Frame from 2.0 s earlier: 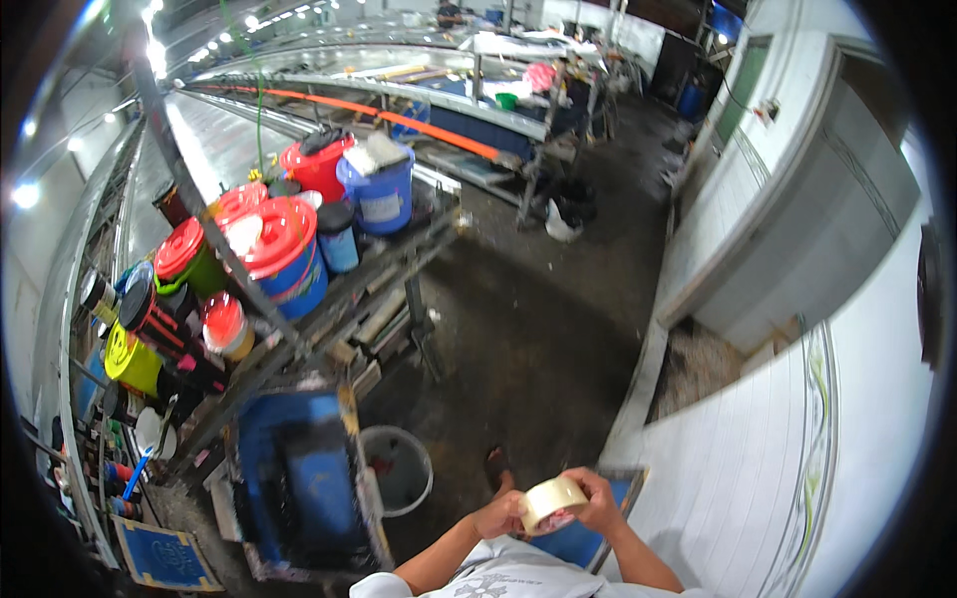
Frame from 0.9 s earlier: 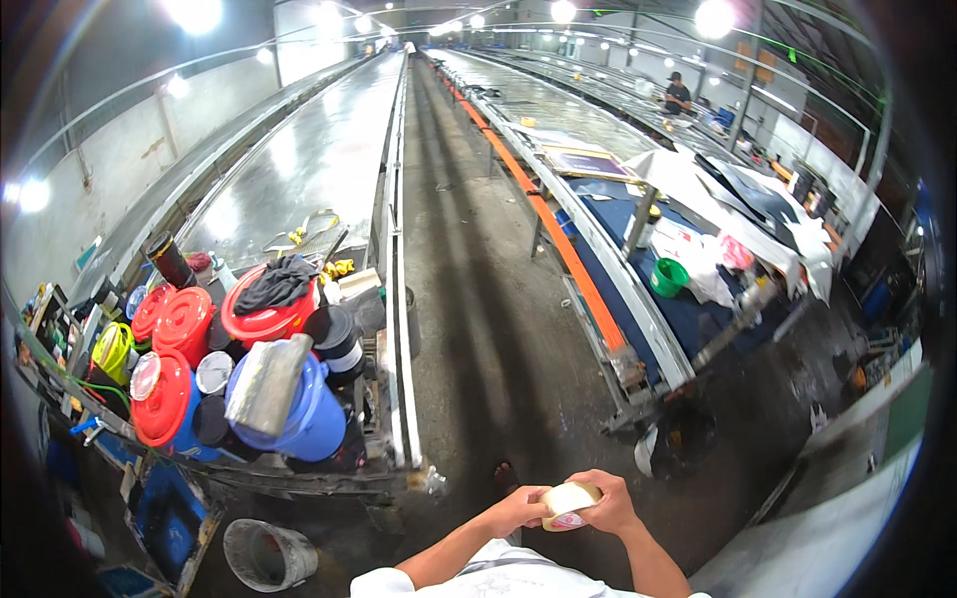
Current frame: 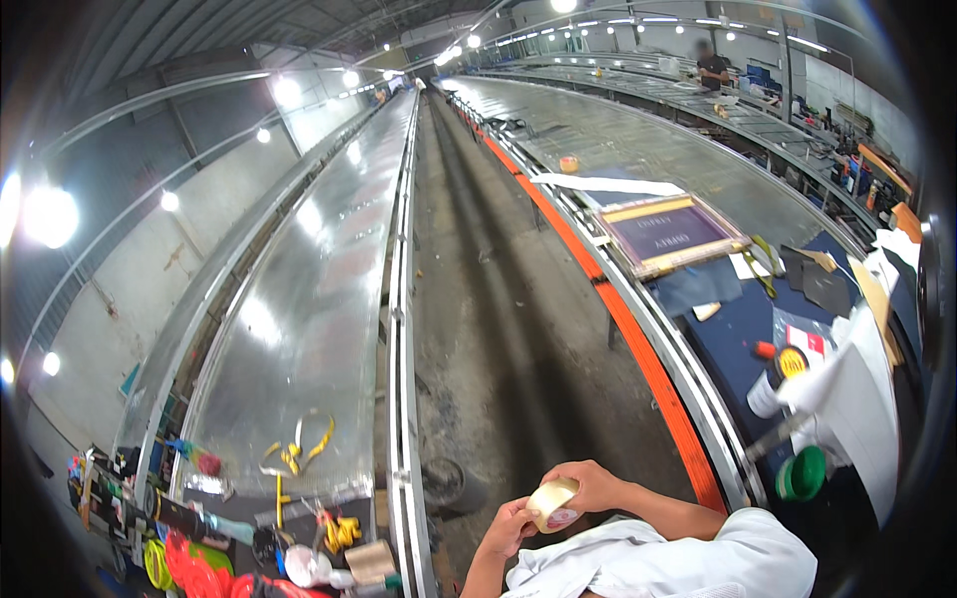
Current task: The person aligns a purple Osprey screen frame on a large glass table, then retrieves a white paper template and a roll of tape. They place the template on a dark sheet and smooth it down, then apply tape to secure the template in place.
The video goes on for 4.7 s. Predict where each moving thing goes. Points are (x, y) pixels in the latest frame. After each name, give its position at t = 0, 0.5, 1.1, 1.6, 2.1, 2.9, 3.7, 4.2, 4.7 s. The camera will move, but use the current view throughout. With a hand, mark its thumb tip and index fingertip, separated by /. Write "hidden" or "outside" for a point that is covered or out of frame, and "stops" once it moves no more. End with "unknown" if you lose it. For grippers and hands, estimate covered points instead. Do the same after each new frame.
clear yellowish tape roll: (553, 504) (508, 314) (509, 236) (543, 180) (565, 153) (584, 159) (566, 152) (558, 139) (553, 124)
left hand: (534, 510)/(541, 505) (490, 317)/(499, 322) (499, 240)/(506, 248) (541, 175)/(546, 178) (560, 149)/(566, 147) (578, 153)/(582, 157) (560, 147)/(565, 143) (556, 134)/(557, 132) (551, 120)/(553, 119)
right hand: (552, 510)/(542, 485) (505, 311)/(511, 312) (504, 230)/(512, 232) (535, 185)/(545, 184) (557, 160)/(567, 159) (569, 163)/(577, 162) (552, 161)/(561, 161) (546, 147)/(554, 147) (542, 131)/(549, 130)

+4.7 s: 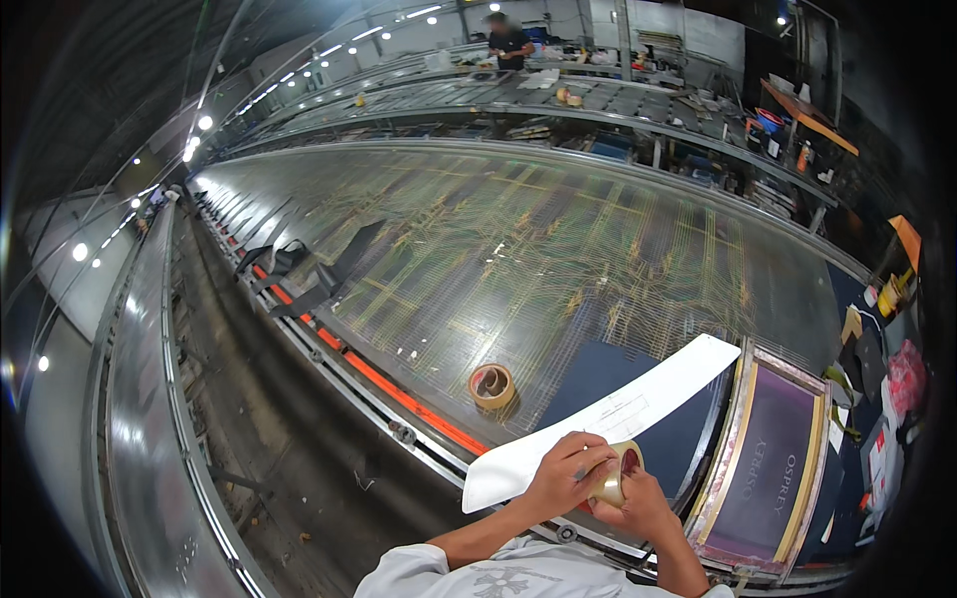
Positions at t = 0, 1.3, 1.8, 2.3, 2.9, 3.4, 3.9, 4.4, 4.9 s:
clear yellowish tape roll: (619, 472) (619, 478) (619, 480) (612, 479) (604, 489) (595, 486) (589, 481) (595, 447) (573, 479)
left hand: (612, 464)/(612, 454) (604, 476)/(612, 461) (610, 472)/(614, 462) (601, 473)/(607, 460) (590, 478)/(589, 471) (585, 477)/(585, 462) (571, 476)/(572, 467) (511, 505)/(502, 500) (445, 540)/(431, 536)
right hand: (591, 506)/(601, 486) (606, 492)/(621, 492) (610, 491)/(623, 492) (601, 487)/(615, 493) (590, 509)/(615, 504) (587, 507)/(605, 498) (572, 514)/(588, 494) (577, 508)/(576, 486) (589, 491)/(583, 485)

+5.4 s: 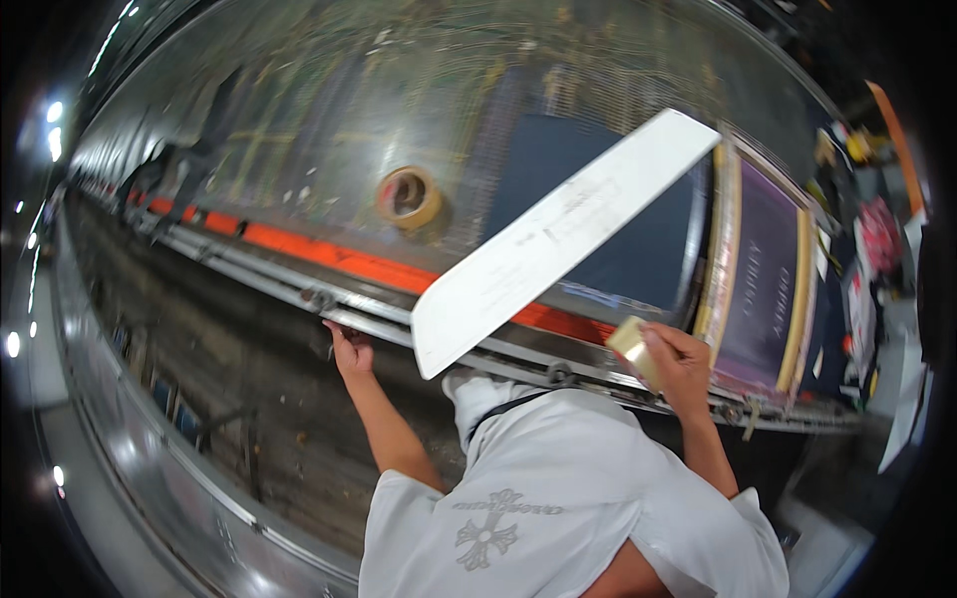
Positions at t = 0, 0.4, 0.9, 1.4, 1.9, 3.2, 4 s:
clear yellowish tape roll: (639, 353) (613, 348) (603, 329) (665, 334) (637, 313) (675, 244) (692, 189)
left hand: (326, 321)/(340, 311) (310, 314)/(300, 309) (589, 324)/(591, 308) (480, 256)/(484, 249) (609, 310)/(608, 287) (528, 169)/(493, 115) (623, 187)/(619, 150)
right hand: (649, 338)/(644, 329) (616, 341)/(609, 329) (599, 325)/(596, 299) (659, 337)/(656, 299) (625, 330)/(633, 276) (650, 265)/(655, 234) (649, 180)/(650, 180)

